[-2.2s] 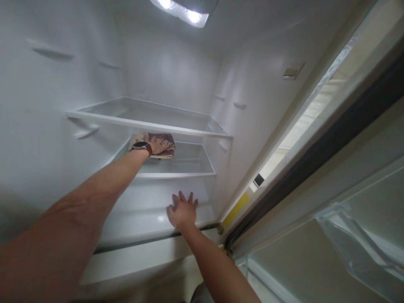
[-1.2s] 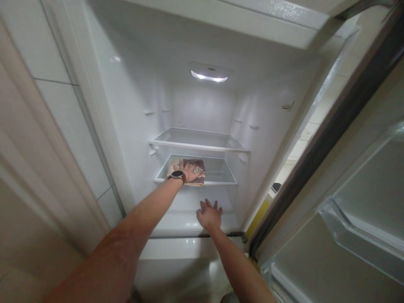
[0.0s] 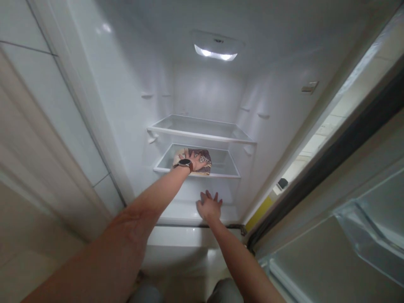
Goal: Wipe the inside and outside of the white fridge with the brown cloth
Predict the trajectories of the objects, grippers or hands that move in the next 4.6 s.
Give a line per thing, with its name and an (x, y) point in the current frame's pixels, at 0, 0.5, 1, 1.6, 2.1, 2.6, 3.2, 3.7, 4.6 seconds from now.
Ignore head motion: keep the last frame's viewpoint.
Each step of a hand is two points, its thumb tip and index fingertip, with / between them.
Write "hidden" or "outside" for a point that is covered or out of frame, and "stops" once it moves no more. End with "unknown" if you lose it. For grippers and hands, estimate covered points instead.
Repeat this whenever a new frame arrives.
brown patterned cloth: (194, 161) (200, 151) (201, 158) (203, 167) (221, 170) (224, 162) (205, 152) (198, 154) (182, 160)
left hand: (208, 162)/(200, 154) (213, 152)/(206, 146) (214, 159)/(208, 151) (216, 169)/(209, 159) (235, 172)/(228, 162) (237, 163)/(229, 155) (216, 152)/(210, 147) unknown

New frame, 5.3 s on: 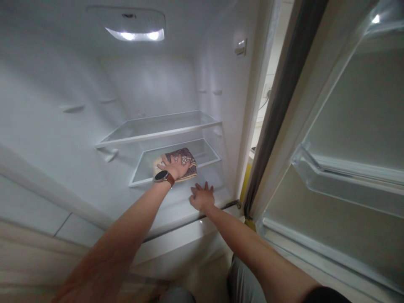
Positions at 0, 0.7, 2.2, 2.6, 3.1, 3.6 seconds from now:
brown patterned cloth: (169, 164) (180, 163) (197, 145) (192, 144) (192, 151) (191, 158)

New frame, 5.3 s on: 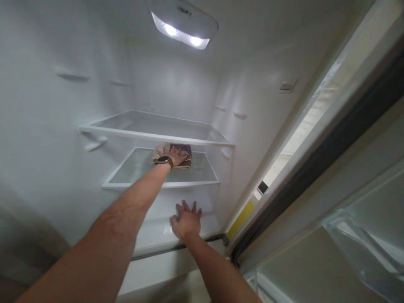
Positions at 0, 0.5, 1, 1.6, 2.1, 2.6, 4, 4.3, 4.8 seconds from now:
brown patterned cloth: (174, 156) (167, 166) (166, 167) (167, 156) (157, 155) (146, 155) (161, 175) (186, 176) (201, 179)
left hand: (187, 156)/(180, 148) (185, 168)/(177, 159) (185, 168)/(175, 159) (183, 155)/(175, 148) unknown

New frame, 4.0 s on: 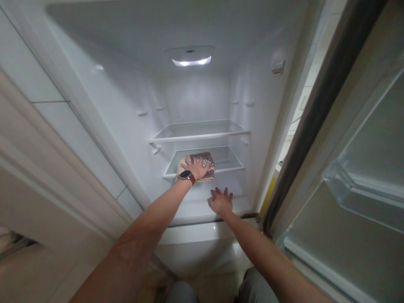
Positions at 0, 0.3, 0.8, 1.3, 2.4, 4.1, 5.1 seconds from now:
brown patterned cloth: (196, 167) (215, 165) (229, 166) (189, 165) (183, 165) (185, 167) (155, 115)
left hand: (209, 164)/(200, 158) (228, 164)/(219, 157) (241, 167)/(233, 157) (197, 163)/(193, 157) (194, 162)/(190, 156) (198, 174)/(191, 159) (156, 93)/(162, 101)

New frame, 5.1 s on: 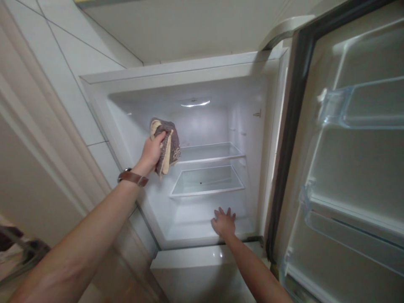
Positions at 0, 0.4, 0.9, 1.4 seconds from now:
brown patterned cloth: (165, 145) (207, 158) stops
left hand: (167, 133)/(171, 136) (213, 164)/(214, 161) (190, 221)/(189, 213) (192, 222)/(193, 211)

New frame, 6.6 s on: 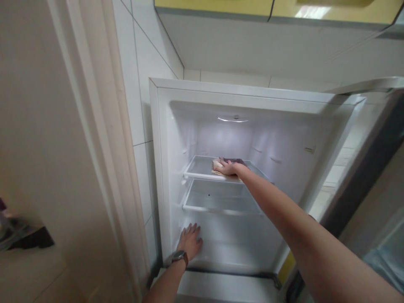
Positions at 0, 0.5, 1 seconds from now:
brown patterned cloth: (229, 167) (221, 160) hidden

